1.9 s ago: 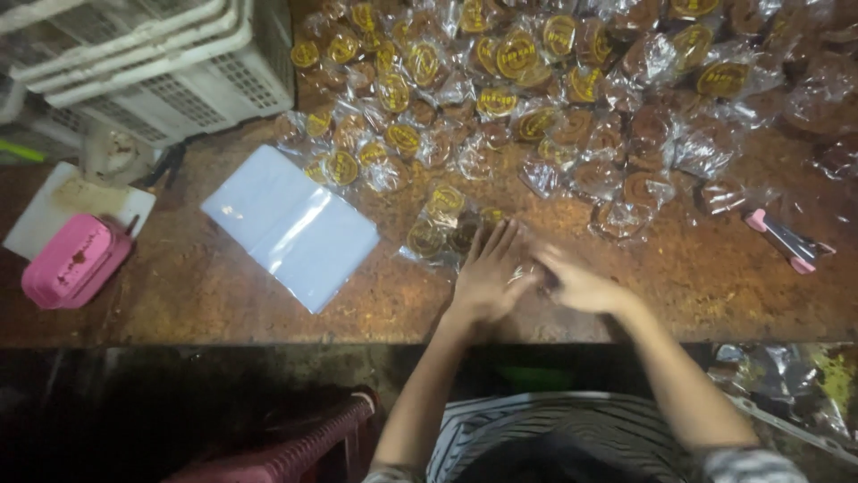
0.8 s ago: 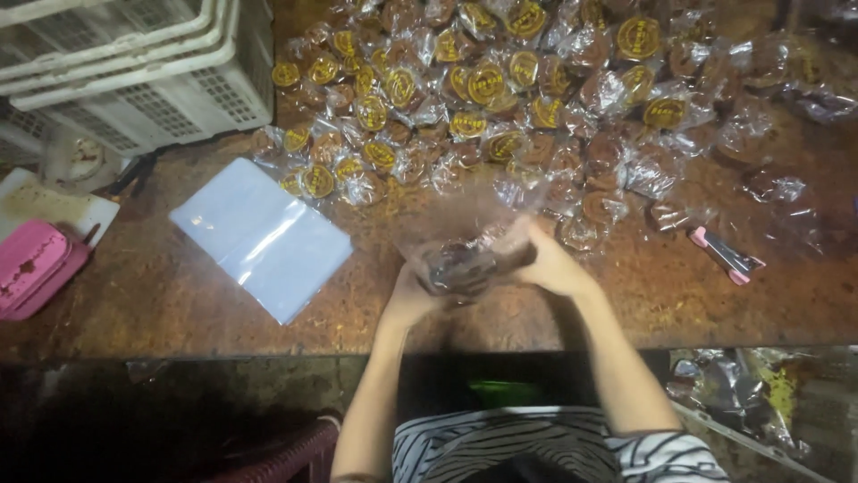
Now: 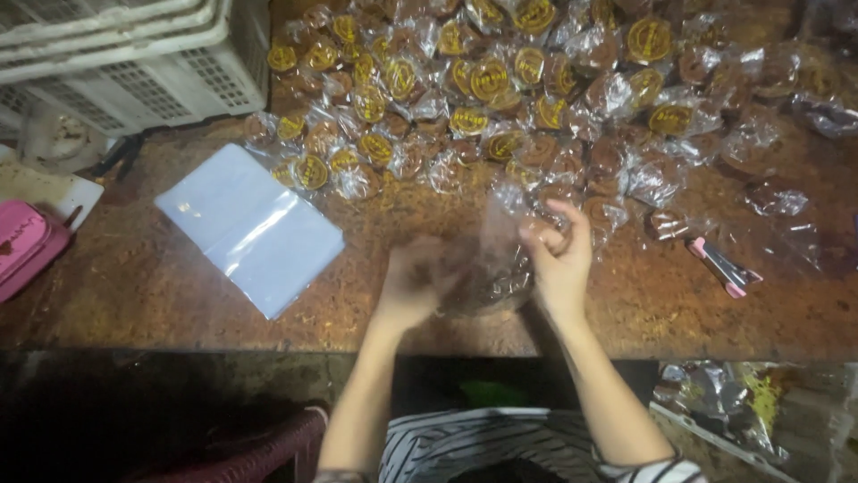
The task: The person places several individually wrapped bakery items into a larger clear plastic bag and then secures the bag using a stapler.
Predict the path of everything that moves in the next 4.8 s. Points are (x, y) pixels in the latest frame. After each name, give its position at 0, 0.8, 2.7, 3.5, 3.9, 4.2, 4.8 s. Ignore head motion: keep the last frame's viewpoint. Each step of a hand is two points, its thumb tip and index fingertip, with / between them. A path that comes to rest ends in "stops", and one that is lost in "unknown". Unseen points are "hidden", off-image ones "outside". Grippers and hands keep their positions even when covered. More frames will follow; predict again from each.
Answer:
clear plastic bag filled with wrapped cakes: (485, 268) (489, 288) (492, 288) (475, 297) (472, 276) (454, 297) outside
pink stapler: (724, 266) (724, 266) (719, 251) (495, 285) (582, 265) (577, 265) (591, 273)
left hand: (468, 269)/(461, 274) (502, 292)/(487, 277) (467, 296)/(476, 279) (456, 309)/(460, 303) (481, 298)/(441, 269) (440, 292)/(425, 280) (380, 274)/(354, 256)
right hand: (524, 232)/(554, 200) (482, 279)/(488, 268) (732, 234)/(723, 233) (457, 268)/(467, 276) (587, 254)/(591, 241) (563, 282)/(582, 240) outside

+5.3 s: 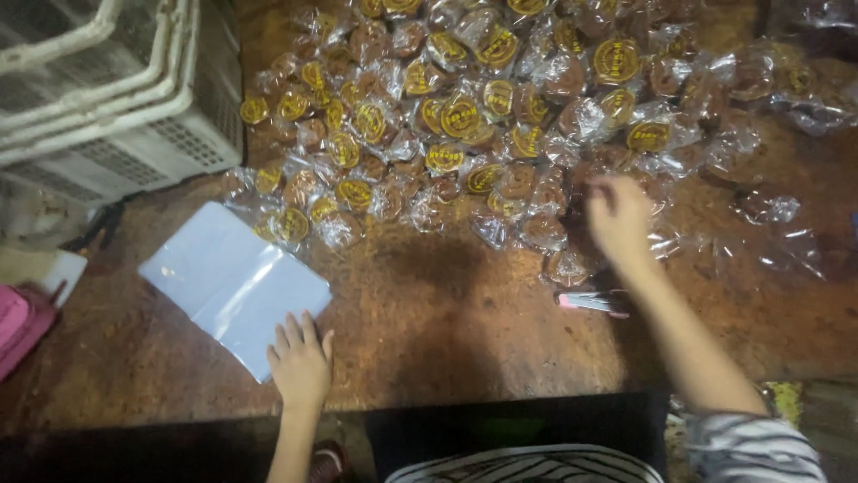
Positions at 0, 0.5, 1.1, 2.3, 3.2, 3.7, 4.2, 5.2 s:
large clear plastic bag: hidden hidden (273, 307) (373, 325) (421, 324) (432, 305) (434, 311) (432, 303)
wrapped brown cakes with yellow label: hidden hidden (491, 222) (534, 338) (480, 369) (445, 330) (413, 337) (413, 337)
wrapped brown cakes with yellow label: hidden hidden hidden (506, 207) (506, 207) (506, 207) (496, 211) (515, 281)
left hand: (331, 333)/(304, 314) (351, 340)/(318, 312) (357, 340)/(333, 321) (468, 318)/(457, 329) (448, 359)/(448, 347) (461, 368)/(472, 338) (464, 384)/(479, 357) (465, 347)/(459, 335)
right hand: (595, 193)/(585, 186) (481, 151)/(491, 144) (493, 224)/(514, 203) (525, 339)/(539, 305) (490, 336)/(483, 342) (448, 312)/(445, 299) (499, 236)/(485, 232) (519, 306)/(518, 278)

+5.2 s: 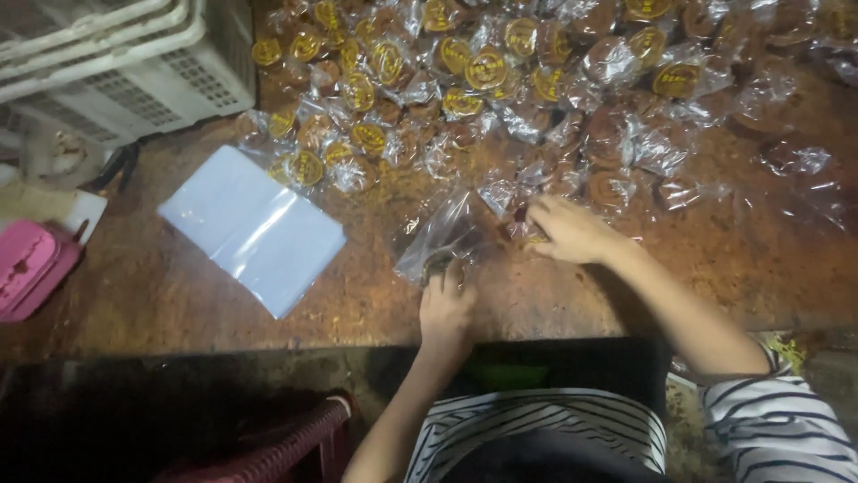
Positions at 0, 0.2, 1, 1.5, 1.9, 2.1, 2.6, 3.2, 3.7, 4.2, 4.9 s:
large clear plastic bag: (445, 247) (445, 248) (447, 253) (461, 281) (485, 288) (481, 284) (489, 274) (473, 273) (458, 263) (461, 247) (447, 251)
wrapped brown cakes with yellow label: (528, 228) (527, 237) (464, 266) (444, 247) (473, 247) (470, 251) (462, 240) (453, 228) (436, 206) (431, 203) (423, 200)
left hand: (477, 290)/(471, 278) (471, 291)/(470, 277) (498, 302)/(504, 292) (563, 403)/(586, 385) (460, 250)/(461, 212) (466, 254)/(466, 219) (482, 267)/(475, 217) (436, 226)/(444, 207) (431, 221)/(440, 191) (432, 227)/(434, 184) (517, 306)/(521, 315)
right hand: (531, 254)/(531, 226) (526, 261)/(539, 227) (479, 268)/(482, 243) (444, 256)/(456, 220) (466, 265)/(491, 239) (455, 273)/(485, 242) (464, 268)/(471, 276) (450, 286)/(443, 278) (436, 231)/(439, 229) (526, 275)/(503, 270) (482, 198)/(480, 171)

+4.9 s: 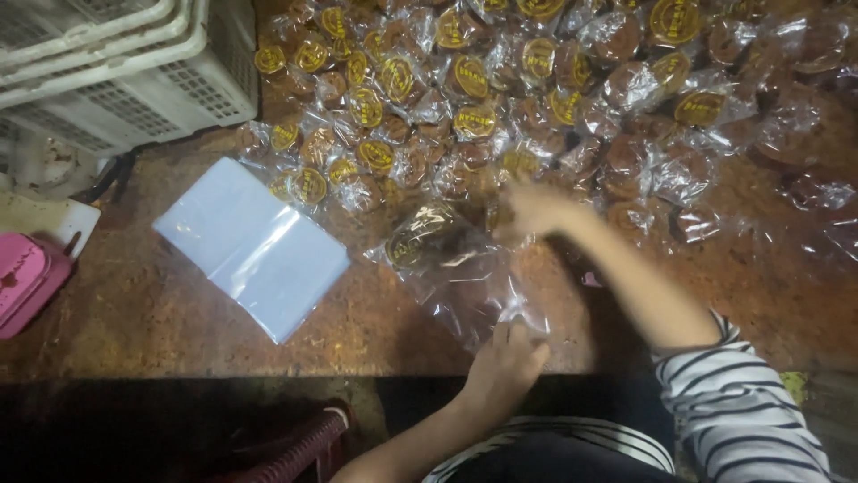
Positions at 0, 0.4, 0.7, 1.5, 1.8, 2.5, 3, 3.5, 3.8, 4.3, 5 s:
large clear plastic bag: (456, 275) (453, 271) (464, 286) (469, 284) (475, 284) (475, 293) (475, 293) (475, 293) (451, 276) (456, 275) (469, 279)
wrapped brown cakes with yellow label: (509, 215) (548, 263) (550, 364) (471, 286) (460, 266) (441, 261) stops
wrapped brown cakes with yellow label: hidden hidden hidden hidden (342, 174) (342, 174) (353, 175) (512, 258) (630, 359) (486, 304) (505, 286)
left hand: (531, 343)/(535, 352) (517, 353)/(516, 348) (520, 350)/(528, 321) (481, 328)/(485, 312) (464, 265)/(466, 232) (415, 224)/(426, 219) (372, 180)/(351, 181) (490, 251)/(464, 214) (536, 358)/(538, 349) (539, 379)/(562, 353) (512, 303)/(520, 270)
right hand: (494, 226)/(493, 196) (540, 266)/(528, 232) (550, 356)/(527, 329) (469, 290)/(480, 259) (461, 276)/(472, 267) (565, 373)/(549, 367) (625, 261)/(595, 245) (558, 284)/(578, 234) (650, 351)/(624, 334) (504, 304)/(518, 291) (518, 338)/(520, 331)

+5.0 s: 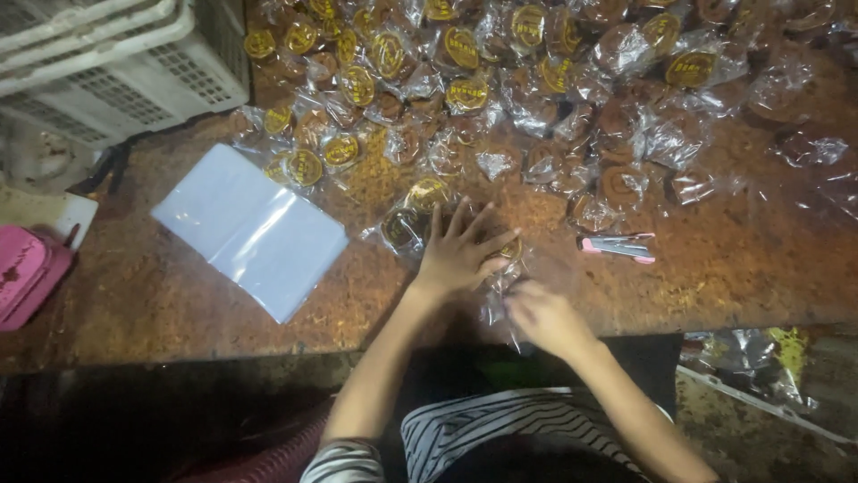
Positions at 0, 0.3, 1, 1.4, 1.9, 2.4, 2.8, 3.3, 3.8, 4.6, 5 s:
large clear plastic bag: (466, 252) (469, 256) (460, 250) (478, 256) (478, 256) (457, 246) (450, 239) (456, 243) (457, 246) stops
wrapped brown cakes with yellow label: (501, 250) (498, 247) (488, 236) (482, 229) stops
wrapped brown cakes with yellow label: hidden hidden hidden (466, 89) (452, 159) (660, 301) (586, 317) (507, 282) (478, 274) hidden hidden
left hand: (508, 265)/(515, 234) (514, 279)/(520, 231) (506, 273)/(502, 210) (324, 184)/(330, 155) (410, 127)/(429, 119) (556, 316)/(555, 304) (537, 300)/(525, 284) (530, 321)/(534, 312) (519, 339)/(512, 351) (504, 293)/(466, 230) (508, 299)/(469, 230)
right hand: (516, 301)/(518, 295) (513, 283)/(511, 267) (524, 310)/(510, 308) (459, 96)/(485, 65) (457, 163)/(463, 142) (677, 284)/(630, 261) (594, 291)/(552, 293) (521, 273)/(526, 271) (479, 285)/(496, 291) (487, 306)/(487, 297) (495, 285)/(505, 277)

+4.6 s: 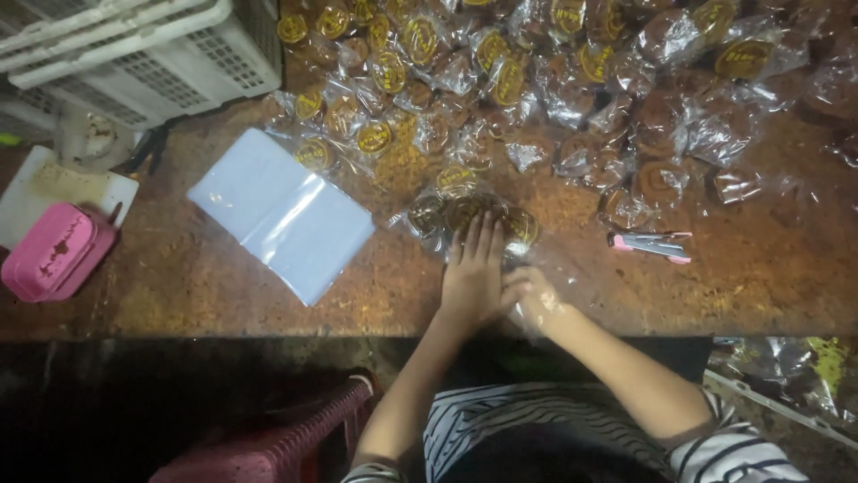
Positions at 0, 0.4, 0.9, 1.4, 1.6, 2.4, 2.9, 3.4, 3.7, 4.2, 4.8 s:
large clear plastic bag: (488, 241) (488, 243) (482, 232) (484, 233) (468, 216) (531, 252) (531, 252) (525, 253) (539, 282) (540, 277) (537, 286)
wrapped brown cakes with yellow label: (517, 225) (517, 225) (517, 225) (517, 225) (493, 199) hidden hidden hidden hidden hidden hidden
left hand: (536, 290)/(500, 224) (540, 295)/(503, 224) (507, 256)/(510, 218) (515, 269)/(495, 228) (518, 275)/(499, 230) (519, 313)/(494, 245) (540, 270)/(526, 266) (513, 252)/(474, 226) (557, 314)/(554, 283) (537, 283)/(539, 232) (532, 283)/(540, 276)
right hand: (516, 301)/(516, 292) (524, 281)/(534, 273) (529, 264)/(532, 252) (550, 312)/(535, 242) (521, 220)/(514, 221) (538, 297)/(542, 246) (568, 237)/(571, 221) (557, 275)/(548, 269) (550, 287)/(549, 274) (569, 266)/(555, 269) (564, 279)/(561, 269)

